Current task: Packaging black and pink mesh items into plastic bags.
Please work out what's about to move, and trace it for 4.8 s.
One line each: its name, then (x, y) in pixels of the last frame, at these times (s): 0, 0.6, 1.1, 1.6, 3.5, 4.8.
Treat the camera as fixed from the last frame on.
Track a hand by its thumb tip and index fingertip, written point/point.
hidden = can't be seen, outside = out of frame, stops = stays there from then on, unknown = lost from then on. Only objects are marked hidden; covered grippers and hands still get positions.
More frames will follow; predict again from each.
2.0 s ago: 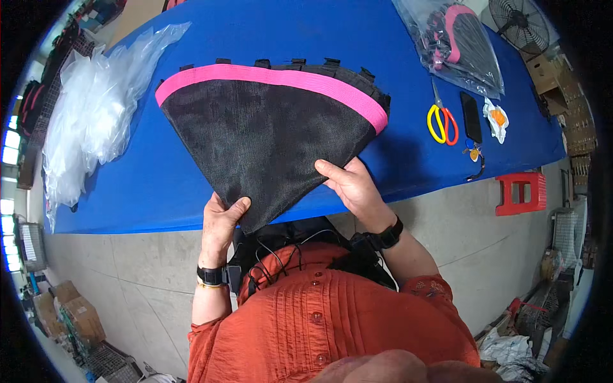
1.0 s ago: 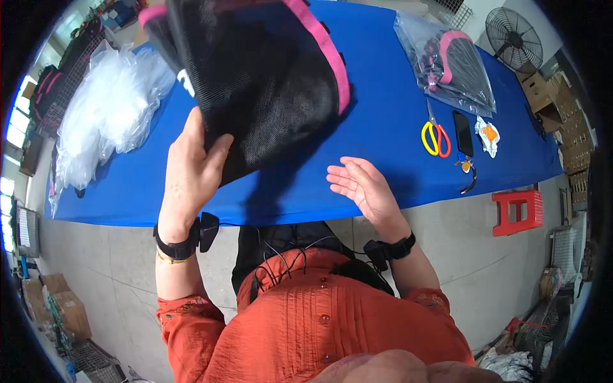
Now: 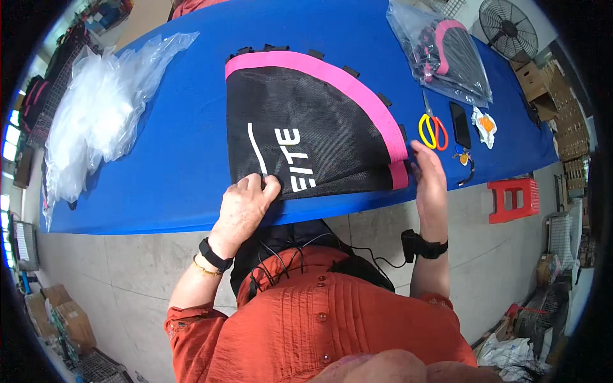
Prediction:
pile of clear plastic bags: (101, 110) (101, 110) (101, 110) (101, 110) (85, 123) (84, 136)
left hand: (261, 194)/(266, 182) (261, 191)/(262, 182) (268, 191)/(267, 184) (270, 192)/(268, 186) (115, 103)/(96, 95) (140, 119)/(140, 117)
right hand: (425, 153)/(416, 142) (400, 173)/(402, 184) (394, 174)/(399, 152) (400, 173)/(405, 189) (386, 183)/(383, 174) (386, 181)/(382, 172)

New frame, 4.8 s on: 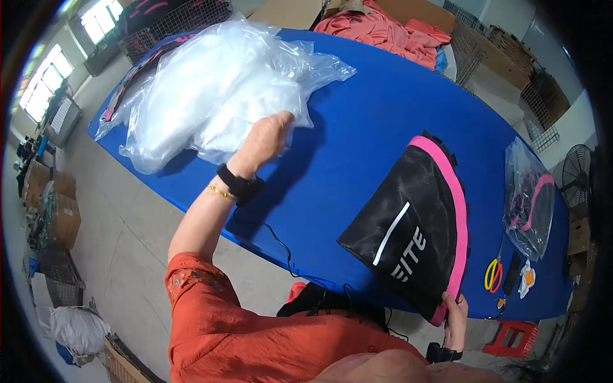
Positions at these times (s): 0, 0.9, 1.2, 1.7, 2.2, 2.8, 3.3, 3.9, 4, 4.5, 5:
folded black mesh mat with pink trim: (417, 225) (418, 228) (417, 228) (420, 231) (420, 233) (420, 230) (419, 228) (430, 219) (434, 219) (440, 228) (461, 219)
pile of clear plastic bags: (216, 94) (220, 104) (208, 99) (210, 91) (226, 103) (243, 112) (243, 116) (219, 121) stops
left hand: (288, 125)/(288, 122) (218, 115)/(202, 88) (186, 113)/(184, 105) (173, 93)/(169, 89) (224, 107)/(224, 103) (249, 119)/(240, 97) (231, 121)/(228, 121) (347, 258)/(357, 245) (350, 254)/(357, 240) (397, 273)/(419, 255) (401, 275)/(424, 254)
right hand: (445, 294)/(446, 285) (445, 294)/(447, 285) (443, 295)/(445, 286) (445, 303)/(448, 294) (445, 300)/(448, 289) (446, 298)/(448, 286) (445, 295)/(447, 285) (450, 282)/(451, 275) (453, 278)/(453, 272) (458, 283)/(459, 281) (399, 230)/(420, 182)

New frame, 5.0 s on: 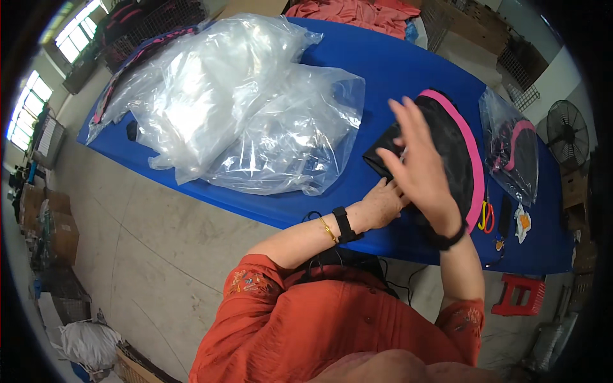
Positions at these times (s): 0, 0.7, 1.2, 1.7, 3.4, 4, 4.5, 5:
single clear plastic bag: (292, 139) (288, 141) (295, 148) (334, 165) (363, 183) (381, 197) (407, 177) (402, 172)
pile of clear plastic bags: (211, 96) (209, 83) (209, 79) (209, 78) (236, 74) stops
left hand: (399, 215)/(417, 191) (250, 114)/(265, 89) (233, 79)/(246, 56) (232, 69)/(246, 51) (261, 119)/(245, 114) (280, 116)/(271, 121) (320, 26)/(313, 27) (351, 59)/(351, 32)
right hand: (387, 153)/(395, 107) (330, 125)/(326, 118) (380, 151)/(369, 141) (461, 191)/(454, 176) (504, 230)/(504, 226) (500, 245)/(500, 242) (506, 251)/(508, 246) (491, 253)/(493, 248)

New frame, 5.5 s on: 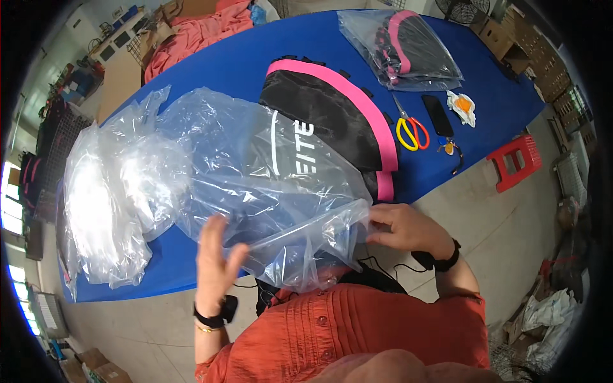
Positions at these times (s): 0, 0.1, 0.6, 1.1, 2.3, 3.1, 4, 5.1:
folded black mesh mat with pink trim: (324, 124) (324, 124) (324, 126) (321, 134) (317, 132) (322, 136) (322, 136) (322, 146)
single clear plastic bag: (263, 191) (264, 190) (269, 196) (266, 188) (258, 188) (262, 187) (262, 182) (249, 184)
yellow and red scissors: (409, 126) (409, 126) (409, 126) (409, 126) (409, 126) (409, 126) (427, 121) (430, 124)
left hand: (245, 245)/(225, 220) (271, 258)/(257, 231) (264, 254)/(256, 226) (322, 228)/(321, 200) (333, 228)/(332, 205) (330, 217)/(340, 191) (329, 221)/(340, 193) (323, 222)/(343, 199)
right hand: (373, 231)/(369, 220) (380, 231)/(375, 220) (385, 156)/(397, 160) (382, 183)/(396, 193) (375, 196)/(385, 201) (396, 171)/(402, 158) (422, 142)/(420, 127) (368, 157)/(361, 154)

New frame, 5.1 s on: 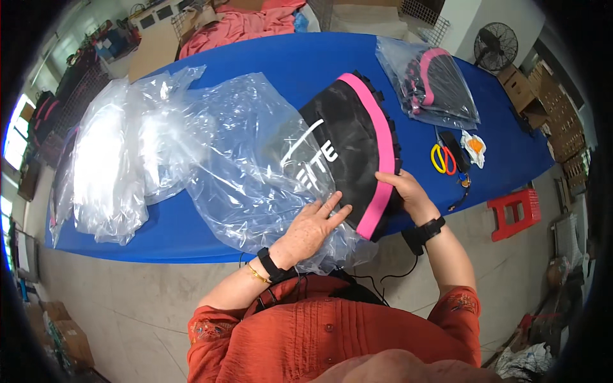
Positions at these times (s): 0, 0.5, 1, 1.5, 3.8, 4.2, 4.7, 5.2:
folded black mesh mat with pink trim: (340, 153) (412, 145) (347, 151) (367, 144) (421, 158) (448, 161) (456, 156) (458, 184)
single clear plastic bag: (263, 172) (277, 167) (272, 172) (273, 171) (303, 177) (303, 161) (294, 132) (299, 126)
left hand: (325, 226)/(349, 206) (332, 243)/(353, 233) (324, 251)/(342, 245) (256, 225)/(243, 194) (318, 236)/(327, 203) (342, 183)/(350, 176) (310, 114)/(308, 109) (348, 183)/(340, 171)
right hand: (379, 173)/(373, 170) (443, 169)/(444, 155) (385, 174)/(386, 161) (391, 174)/(398, 166) (444, 197)/(457, 183) (454, 218)/(471, 208) (459, 225)/(473, 216) (466, 236)/(479, 226)

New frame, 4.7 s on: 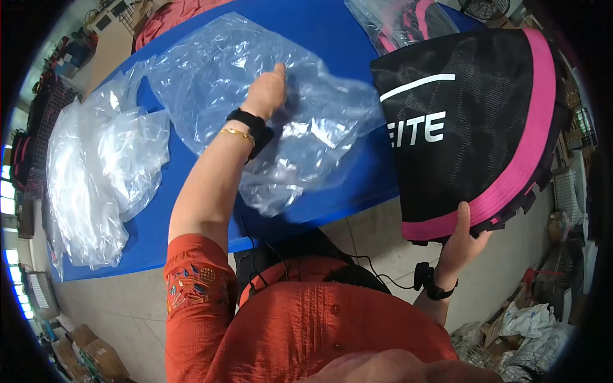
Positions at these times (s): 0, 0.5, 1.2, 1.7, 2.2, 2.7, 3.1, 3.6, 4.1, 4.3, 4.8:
folded black mesh mat with pink trim: (465, 129) (465, 160) (417, 190) (403, 142) (391, 130) (377, 114) (371, 112) (361, 111) (357, 108) stops
single clear plastic bag: (263, 105) (264, 102) (252, 95) (248, 99) (243, 102) (232, 110) (227, 116) (225, 106) (224, 104) stops
left hand: (279, 83)/(277, 77) (332, 161)/(320, 147) (342, 119)/(330, 129) (336, 171)/(326, 168) (313, 197)/(307, 187) (309, 203)/(302, 198) (318, 206)/(310, 204) (306, 189)/(290, 196) (315, 191)/(310, 198) (310, 192)/(305, 201) (288, 178)/(278, 178)
right hand: (465, 205)/(480, 194) (473, 219)/(487, 207) (445, 231)/(453, 210) (428, 185)/(436, 164) (416, 166)/(420, 148) (407, 144)/(406, 132) (397, 137)/(394, 123) (391, 127)/(388, 114) (386, 124)/(377, 113) (381, 129)/(378, 116) (363, 138)/(369, 124)

